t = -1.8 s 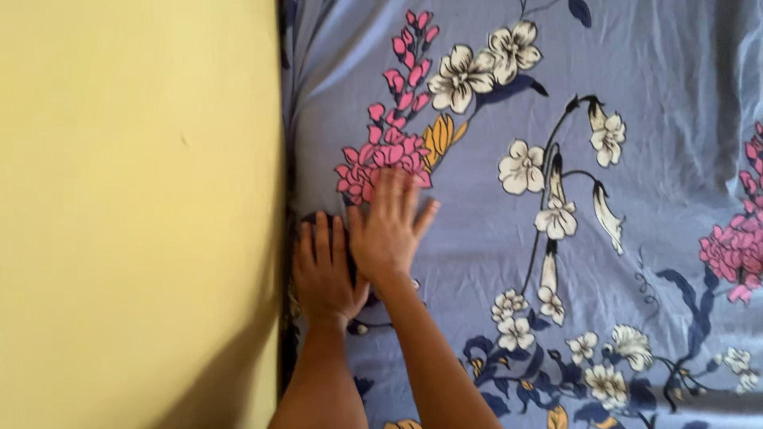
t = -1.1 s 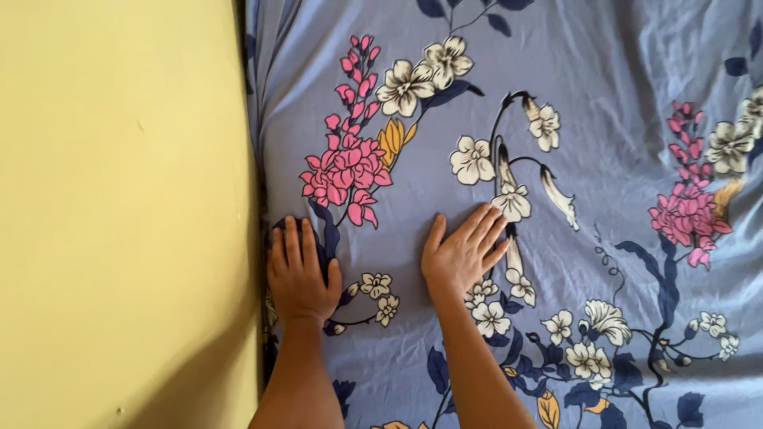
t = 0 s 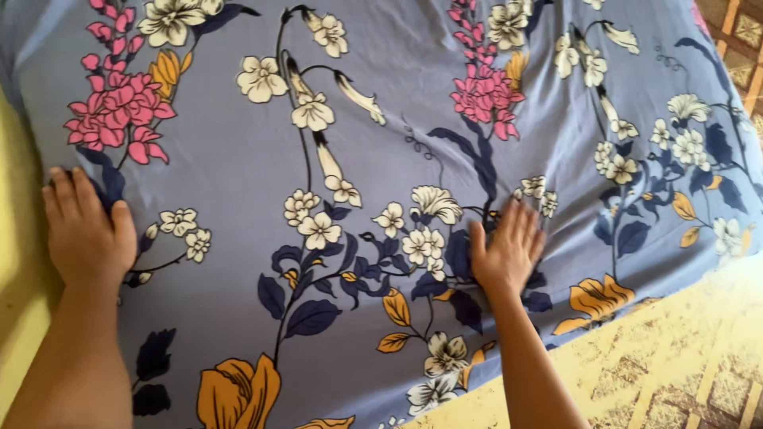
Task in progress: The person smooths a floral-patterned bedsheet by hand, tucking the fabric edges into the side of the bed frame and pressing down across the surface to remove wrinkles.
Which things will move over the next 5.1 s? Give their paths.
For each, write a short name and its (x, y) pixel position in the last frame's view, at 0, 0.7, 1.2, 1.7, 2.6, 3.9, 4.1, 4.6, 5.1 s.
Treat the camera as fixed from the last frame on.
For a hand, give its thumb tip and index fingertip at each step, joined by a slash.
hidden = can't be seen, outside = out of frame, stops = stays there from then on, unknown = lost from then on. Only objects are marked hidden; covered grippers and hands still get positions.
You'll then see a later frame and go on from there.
blue floral bedsheet: (381, 173) (410, 167) (443, 169) (460, 163) (398, 68) outside outside outside outside
left hand: (122, 205)/(78, 178) (425, 288)/(389, 261) (435, 274)/(401, 255) (433, 274)/(400, 254) (400, 130)/(360, 113) (294, 52)/(256, 40) (293, 49)/(257, 41) (294, 48)/(260, 41) outside
right hand: (472, 223)/(513, 197) (502, 237)/(554, 229) (541, 316)/(561, 275) (510, 190)/(544, 151) (467, 136)/(489, 90) outside outside outside outside

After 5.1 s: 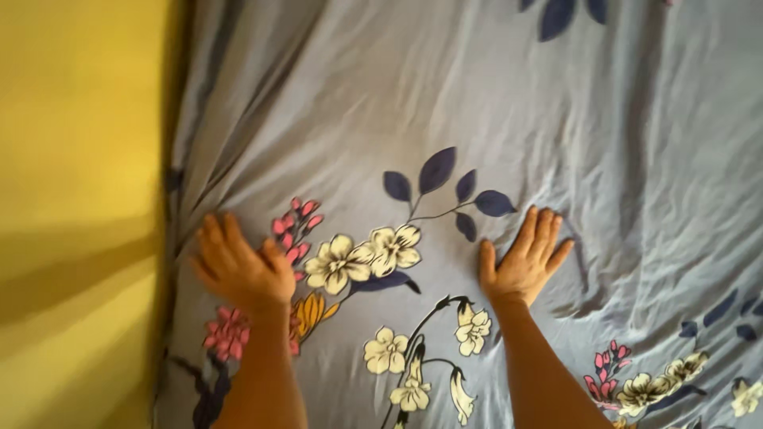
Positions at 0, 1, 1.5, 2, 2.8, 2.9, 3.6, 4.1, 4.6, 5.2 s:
blue floral bedsheet: (465, 214) (404, 157) (385, 149) (378, 150) (365, 154) (363, 155) (365, 150) (354, 158) (369, 169) (371, 166)
left hand: (266, 237)/(227, 216) (253, 252)/(215, 229) (257, 251)/(219, 228) (256, 252)/(218, 228) (254, 253)/(216, 229) (254, 253)/(216, 229) (259, 256)/(222, 231) (247, 250)/(217, 232) (254, 253)/(228, 235) (260, 252)/(227, 233)
right hand: (483, 243)/(533, 212) (376, 151)/(407, 130) (241, 111)/(176, 52) (236, 114)/(223, 96) (159, 105)/(206, 79) (145, 105)/(225, 72) (176, 31)/(153, 25) (170, 87)/(203, 74) (174, 104)/(139, 101) (195, 139)/(183, 135)

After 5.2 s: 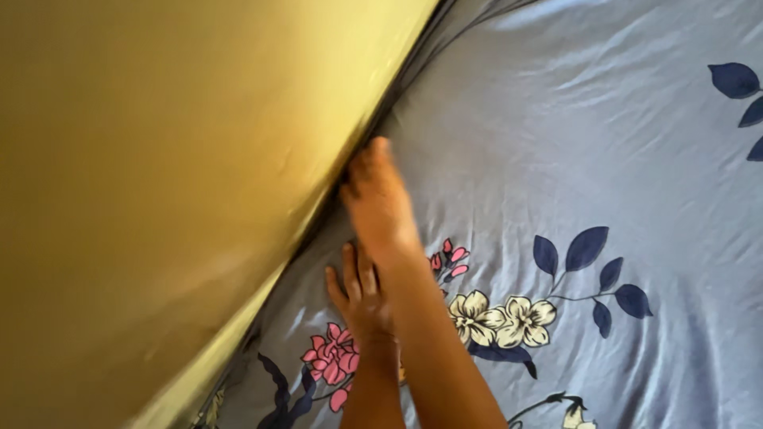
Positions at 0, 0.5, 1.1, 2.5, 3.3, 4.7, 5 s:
blue floral bedsheet: (548, 232) (551, 237) (571, 251) (707, 127) outside outside outside
left hand: (400, 275)/(379, 247) (408, 278)/(383, 245) (406, 280)/(376, 240) (427, 259)/(402, 219) (556, 51)/outside (565, 56)/(537, 10) (590, 61)/(560, 7)
right hand: (388, 152)/(364, 142) (630, 104)/(711, 85) (634, 93)/(709, 60) (645, 47)/(735, 22) (658, 46)/(726, 25) outside outside

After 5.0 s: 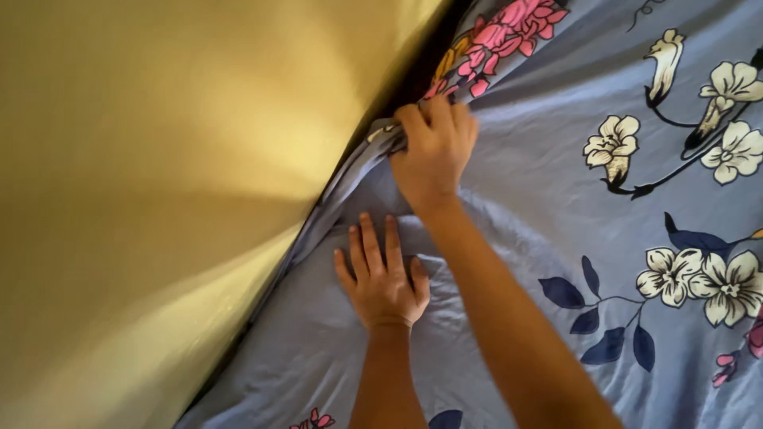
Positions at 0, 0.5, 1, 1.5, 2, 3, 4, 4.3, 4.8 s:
blue floral bedsheet: (542, 232) (528, 244) (531, 237) (538, 232) (554, 233) (641, 223) (737, 108) (750, 72) (754, 48)
left hand: (414, 257)/(388, 218) (403, 254)/(378, 224) (413, 248)/(396, 215) (413, 249)/(393, 221) (426, 250)/(403, 207) (423, 256)/(402, 215) (516, 92)/(501, 47) stops
right hand: (406, 132)/(399, 113) (417, 104)/(420, 85) (437, 78)/(406, 66) (417, 111)/(382, 100) (622, 198)/(685, 172) (662, 198)/(717, 183) (665, 193)/(722, 178) (662, 193)/(722, 179) (637, 74)/(699, 50)

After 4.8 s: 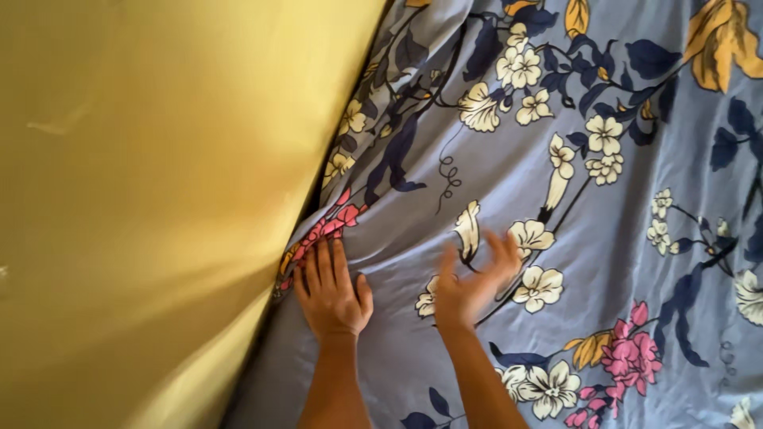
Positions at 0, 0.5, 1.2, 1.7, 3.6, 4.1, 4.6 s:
blue floral bedsheet: (531, 226) (514, 227) (502, 233) (496, 243) (522, 264) (565, 268) (589, 244)
left hand: (361, 273)/(335, 239) (362, 270)/(337, 236) (364, 273)/(344, 237) (367, 276)/(348, 241) (377, 280)/(356, 246) stops
right hand: (451, 248)/(488, 238) (348, 177)/(340, 171) (361, 180)/(352, 158) (381, 128)/(365, 135) (479, 221)/(467, 208) (569, 254)/(603, 233) (567, 256)/(606, 234)

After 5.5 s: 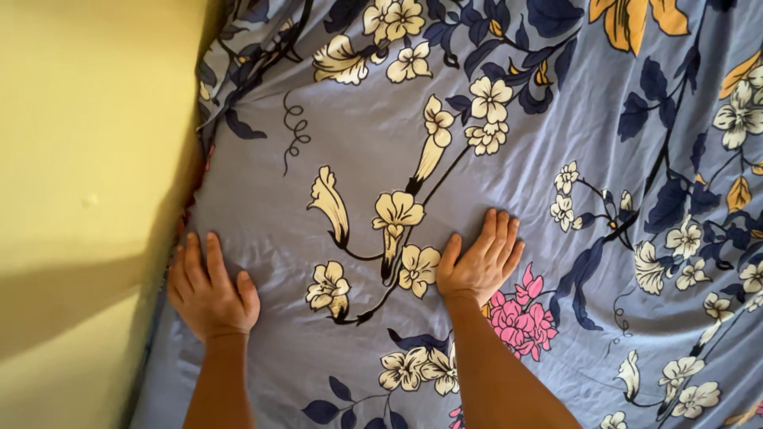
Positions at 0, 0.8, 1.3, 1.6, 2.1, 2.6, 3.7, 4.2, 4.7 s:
blue floral bedsheet: (465, 220) (495, 161) (492, 142) (488, 139) (472, 121) (454, 86) (442, 74) (438, 81) (421, 82)
left hand: (242, 269)/(210, 236) (322, 131)/(316, 66) (316, 126)/(310, 67) (314, 127)/(309, 67) (313, 126)/(306, 65) (313, 125)/(307, 67) (313, 126)/(309, 73) (315, 126)/(306, 68) (315, 130)/(307, 79)
right hand: (455, 235)/(496, 209) (454, 239)/(495, 213) (454, 236)/(495, 210) (453, 236)/(493, 211) (453, 236)/(491, 210) (395, 113)/(418, 87) outside outside outside

